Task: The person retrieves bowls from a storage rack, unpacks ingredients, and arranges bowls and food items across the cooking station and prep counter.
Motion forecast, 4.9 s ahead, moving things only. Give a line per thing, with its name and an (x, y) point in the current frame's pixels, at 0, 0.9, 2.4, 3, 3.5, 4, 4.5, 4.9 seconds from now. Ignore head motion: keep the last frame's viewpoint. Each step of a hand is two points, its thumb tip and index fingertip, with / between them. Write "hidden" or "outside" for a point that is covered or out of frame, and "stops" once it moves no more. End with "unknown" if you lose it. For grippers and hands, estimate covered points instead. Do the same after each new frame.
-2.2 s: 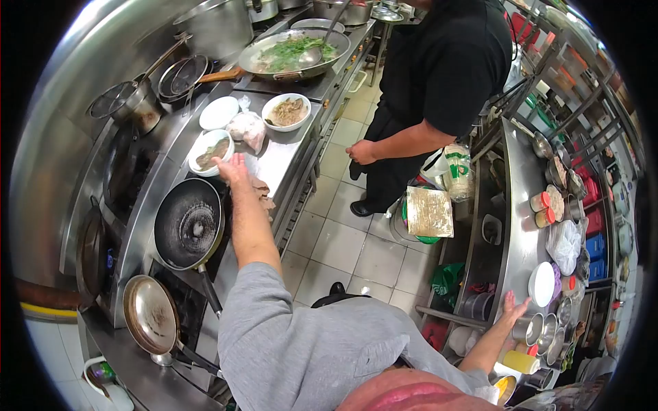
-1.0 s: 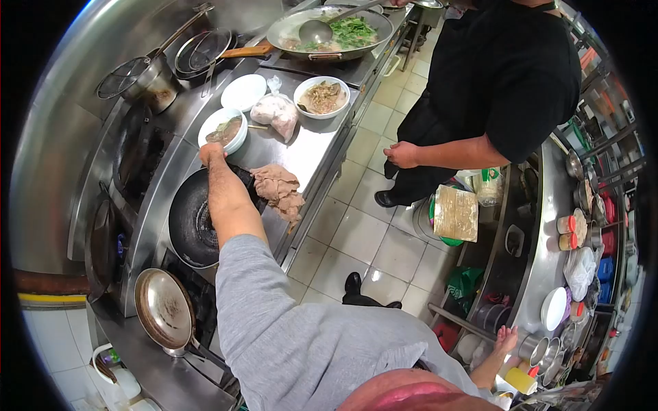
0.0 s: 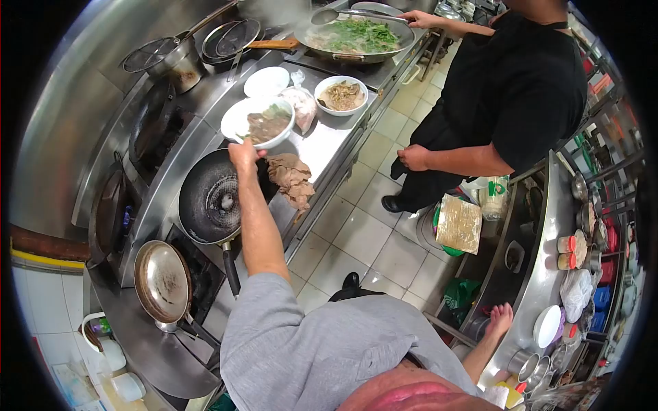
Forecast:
white bowl of fish soup with greens: (258, 121) (298, 153) (289, 129) stops
knotted plastic bag of meat: (301, 105) (292, 106) (213, 206) (221, 191) stops
left hand: (249, 138)/(250, 138) (286, 172)/(284, 173) (303, 206)/(302, 199) (311, 289)/(310, 288) (334, 286)/(335, 285) (356, 308)/(351, 307) (352, 293)/(349, 289) (327, 164)/(325, 164)
right hand: (507, 304)/(508, 303) (282, 88)/(295, 68) (192, 195)/(190, 189) (333, 210)/(325, 186) (501, 298)/(508, 296) (542, 328)/(536, 323) (540, 328)/(534, 334) (537, 333)/(528, 329)

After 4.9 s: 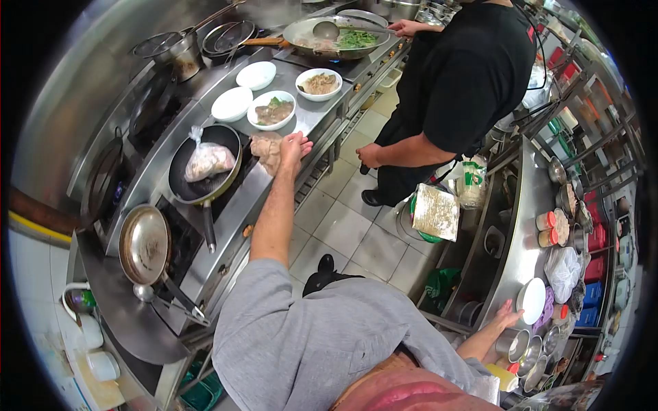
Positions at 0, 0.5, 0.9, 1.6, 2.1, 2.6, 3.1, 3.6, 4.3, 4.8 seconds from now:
white bowl of brown fish soup: (319, 84) (319, 84) (306, 79) (295, 75) stops
left hand: (300, 132)/(300, 134) (318, 92)/(321, 99) (309, 85)/(306, 93) (278, 115)/(276, 122) (270, 115)/(277, 120) (322, 249)/(319, 247) (306, 265)/(305, 267) (317, 270)/(313, 271) (317, 279)/(314, 275) (284, 323)/(283, 322)
right hand: (523, 307)/(513, 305) (485, 300)/(486, 309) (481, 305)/(483, 313) (477, 280)/(481, 287) (511, 288)/(507, 294) (533, 283)/(526, 287) (528, 291)/(525, 293) (528, 291)/(527, 287) (519, 300)/(516, 295) (511, 311)/(506, 309)

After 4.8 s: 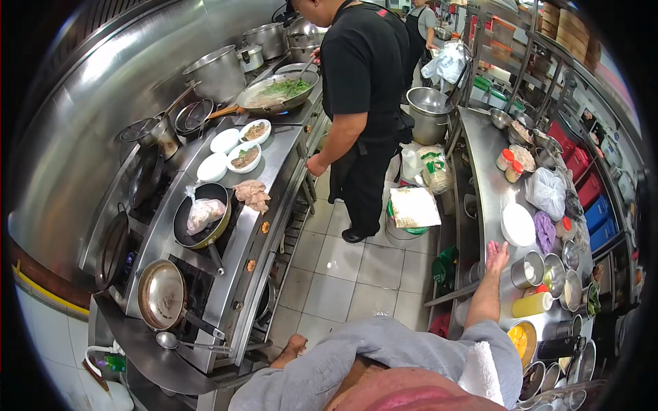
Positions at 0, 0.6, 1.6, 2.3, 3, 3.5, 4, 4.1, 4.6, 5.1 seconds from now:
white bowl of fish soup with greens: (244, 157) (244, 157) (244, 157) (244, 157) (244, 157) (244, 157) (238, 169) stops
wide white serving bowl: (518, 225) (518, 225) (520, 222) (464, 227) (296, 185) (281, 150) (273, 148) (271, 149) stops
left hand: (306, 342)/(305, 343) (346, 315)/(344, 311) (341, 326)/(339, 322) (277, 248)/(274, 243) (247, 173)/(255, 177) (245, 163)/(249, 170) (240, 176)/(241, 182) (238, 176)/(240, 182) (251, 182)/(252, 185) (278, 263)/(279, 265)
right hand: (506, 241)/(505, 246) (509, 237)/(507, 244) (512, 233)/(509, 231) (469, 250)/(464, 244) (308, 200)/(307, 196) (288, 158)/(289, 158) (280, 153)/(281, 154) (280, 154)/(280, 155) (276, 148)/(281, 152) (288, 161)/(295, 162)

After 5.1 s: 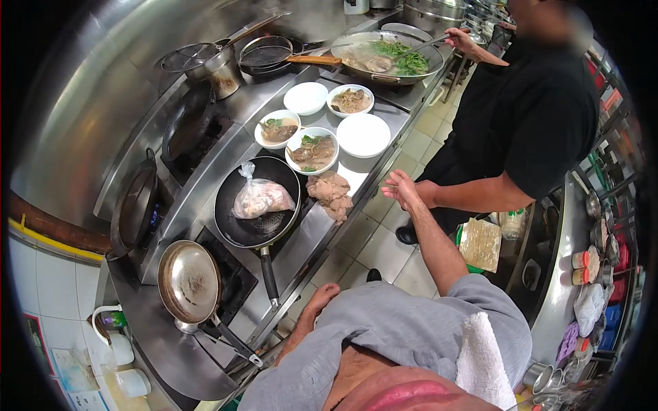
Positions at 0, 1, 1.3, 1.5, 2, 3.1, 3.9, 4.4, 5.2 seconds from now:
wide white serving bowl: (363, 135) (363, 135) (363, 135) (363, 135) (363, 135) (472, 289) (551, 343) stops
left hand: (338, 289)/(338, 287) (314, 310)/(313, 314) (312, 319)/(311, 325) (314, 316)/(315, 321) (309, 324)/(311, 327) (323, 319)/(324, 322) (369, 344)/(370, 343) (352, 346)/(352, 345) (328, 355)/(326, 357)
right hand: (392, 172)/(396, 170) (389, 203)/(387, 204) (395, 212)/(393, 213) (405, 188)/(405, 187) (382, 147)/(381, 151) (479, 313)/(478, 306) (542, 351)/(542, 348) (535, 358)/(536, 361) (524, 366)/(526, 368)

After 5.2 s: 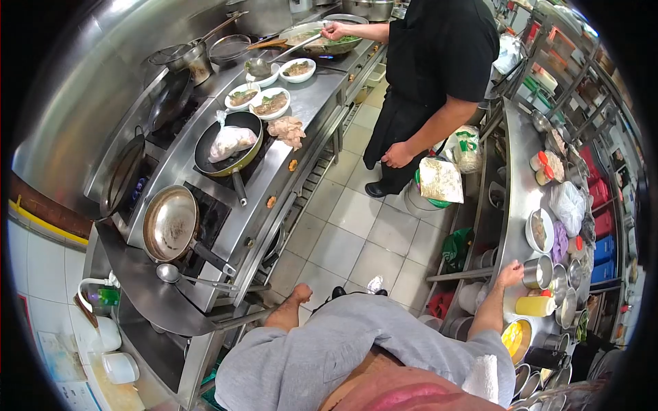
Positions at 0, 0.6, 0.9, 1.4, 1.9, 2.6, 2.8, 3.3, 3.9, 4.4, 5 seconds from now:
left hand: (309, 293)/(308, 296) (332, 292)/(331, 295) (325, 291)/(324, 293) (295, 363)/(298, 366) outside outside outside outside outside unknown

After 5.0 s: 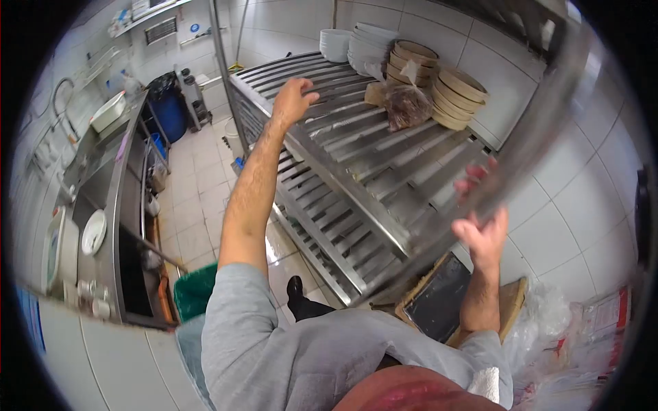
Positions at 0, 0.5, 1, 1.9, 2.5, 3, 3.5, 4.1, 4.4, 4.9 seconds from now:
stack of two white bowls: (335, 42) (335, 42) (328, 40) (306, 43) (305, 9) (290, 11) (310, 55) hidden hidden outside
single white bowl: hidden hidden hidden hidden (305, 48) (303, 49) (302, 109) outside outside outside
left hand: (315, 95)/(309, 85) (334, 44)/(335, 27) (331, 47)/(336, 38) (308, 50)/(315, 40) (301, 19)/(303, 9) (275, 19)/(276, 8) (267, 52)/(289, 36) unknown
right hand: (459, 222)/(493, 169) (460, 193)/(508, 202) (470, 201)/(506, 212) (324, 62)/(331, 53) (307, 56)/(313, 52) (309, 44)/(314, 41) (284, 134)/(297, 134) outside outside outside

